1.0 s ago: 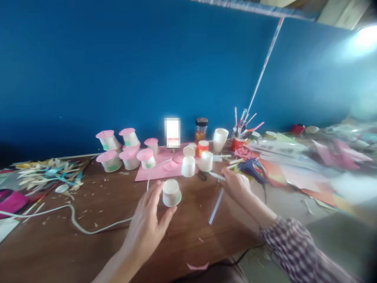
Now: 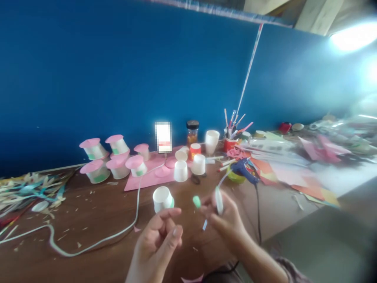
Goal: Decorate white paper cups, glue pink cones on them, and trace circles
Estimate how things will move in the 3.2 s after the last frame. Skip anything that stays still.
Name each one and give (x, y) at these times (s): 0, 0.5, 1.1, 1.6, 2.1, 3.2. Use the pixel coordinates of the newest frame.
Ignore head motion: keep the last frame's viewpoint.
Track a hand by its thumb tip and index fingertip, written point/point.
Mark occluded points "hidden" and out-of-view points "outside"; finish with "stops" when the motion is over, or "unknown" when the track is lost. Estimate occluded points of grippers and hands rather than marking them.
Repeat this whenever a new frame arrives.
white marker with green tip: (219, 200) (208, 224) (202, 221) (201, 226) (200, 237) hidden
green marker cap: (197, 202) (175, 215) (179, 218) (184, 225) (187, 234) hidden
left hand: (183, 227)/(178, 209) (177, 221)/(179, 210) (176, 218)/(178, 214) (181, 223)/(184, 222) (184, 229)/(188, 231) (166, 206)/(157, 191)
right hand: (200, 209)/(206, 208) (202, 228)/(203, 225) (208, 223)/(202, 219) (209, 224)/(201, 222) (211, 238)/(198, 228) unknown

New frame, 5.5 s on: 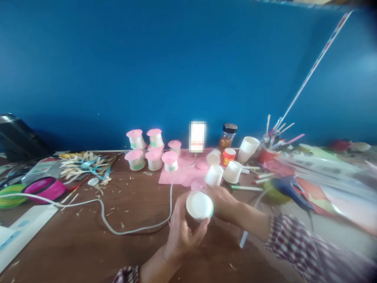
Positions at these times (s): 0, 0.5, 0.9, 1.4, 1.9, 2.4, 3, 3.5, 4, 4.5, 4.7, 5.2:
white paper cup with green marking: (199, 207) (184, 201) (175, 193) (198, 201) (198, 201) (200, 204) stops
blue hot glue gun: (290, 189) (290, 189) (290, 189) (290, 189) (290, 187) (321, 185) (253, 201) (251, 205) (251, 205) (254, 201) (257, 202) (261, 202)
left hand: (203, 217)/(190, 193) (193, 211)/(173, 191) (184, 199)/(169, 185) (205, 209)/(190, 190) (205, 209)/(191, 190) (207, 212)/(194, 192) (206, 215)/(199, 193) (205, 213)/(199, 194) (206, 214)/(199, 194) (205, 214)/(199, 194) (205, 213)/(199, 194) (206, 212)/(199, 190)

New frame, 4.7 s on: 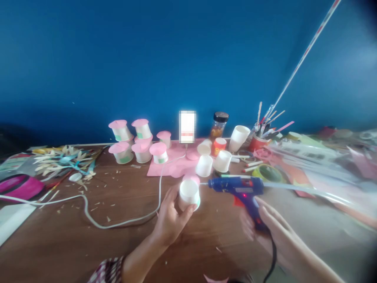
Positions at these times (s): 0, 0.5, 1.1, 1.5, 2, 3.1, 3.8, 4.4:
blue hot glue gun: (242, 189) (245, 189) (237, 195) (236, 195) (236, 196) (234, 197) (241, 195) (235, 198)
right hand: (258, 204)/(253, 220) (254, 204)/(238, 204) (246, 205)/(234, 216) (246, 207)/(235, 216) (245, 209)/(238, 223) (243, 209)/(238, 221) (249, 208)/(243, 220) (247, 205)/(241, 223)

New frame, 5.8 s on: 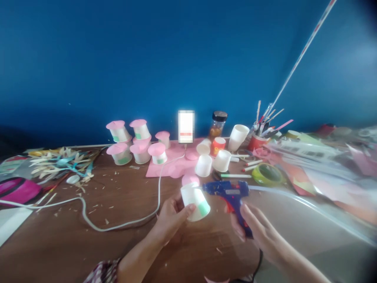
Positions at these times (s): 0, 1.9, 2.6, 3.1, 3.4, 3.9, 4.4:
white paper cup with green marking: (196, 202) (171, 188) (174, 186) (187, 197) stops
pink paper cone: (190, 179) hidden (198, 187) (194, 185) (191, 188) stops
blue hot glue gun: (232, 193) (272, 176) stops
left hand: (196, 205)/(197, 194) (173, 195)/(169, 184) (179, 192)/(172, 180) (189, 205)/(184, 184) (190, 206)/(185, 186) stops
right hand: (240, 203)/(227, 211) (191, 190)/(185, 186) (200, 191)/(196, 182) (200, 192)/(193, 177) (198, 193)/(189, 178) (204, 196)/(190, 179) (207, 191)/(193, 175)

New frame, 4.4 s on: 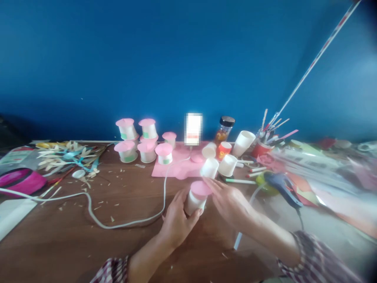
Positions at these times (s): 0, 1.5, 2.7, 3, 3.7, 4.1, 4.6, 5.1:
white paper cup with green marking: (196, 201) (196, 212) (194, 213) (194, 213) (196, 214) (194, 214) (195, 213) (190, 193)
pink paper cone: (201, 188) (196, 198) (197, 199) (197, 199) (198, 199) (198, 199) (197, 198) (193, 176)
left hand: (197, 208)/(194, 188) (190, 198)/(186, 184) (198, 215)/(191, 186) (197, 214)/(193, 193) (200, 213)/(192, 187) (199, 215)/(191, 185) (197, 212)/(183, 179) (194, 205)/(174, 178)
right hand: (216, 195)/(202, 177) (213, 207)/(199, 189) (213, 220)/(199, 201) (212, 221)/(198, 201) (215, 219)/(201, 197) (211, 223)/(196, 200) (206, 211)/(200, 185) (198, 194)/(194, 174)

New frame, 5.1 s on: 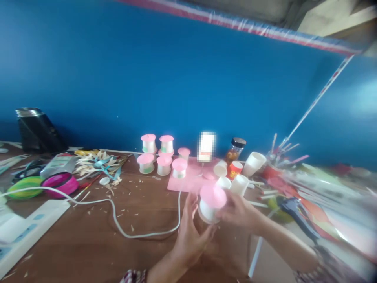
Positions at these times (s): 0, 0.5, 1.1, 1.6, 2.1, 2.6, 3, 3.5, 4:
white paper cup with green marking: (209, 211) (190, 145) (185, 149) stops
pink paper cone: (213, 195) (193, 135) (187, 140) stops
pink paper cone: (194, 187) (194, 187) (194, 187) (194, 187) (194, 187) (194, 187) (194, 187) (198, 202) (202, 213)
left hand: (211, 223)/(192, 194) (212, 232)/(203, 204) (216, 237)/(209, 205) (216, 236)/(208, 206) (217, 236)/(210, 206) (213, 232)/(219, 228) (211, 226)/(216, 223) (206, 219)/(210, 215) (199, 211)/(195, 198)
right hand: (216, 212)/(212, 192) (189, 146)/(193, 145) (185, 148)/(188, 148) (185, 148)/(189, 147) (190, 151)/(193, 145) (218, 184)/(215, 178) (206, 203)/(201, 195) (202, 208)/(201, 205) (228, 187)/(228, 173)

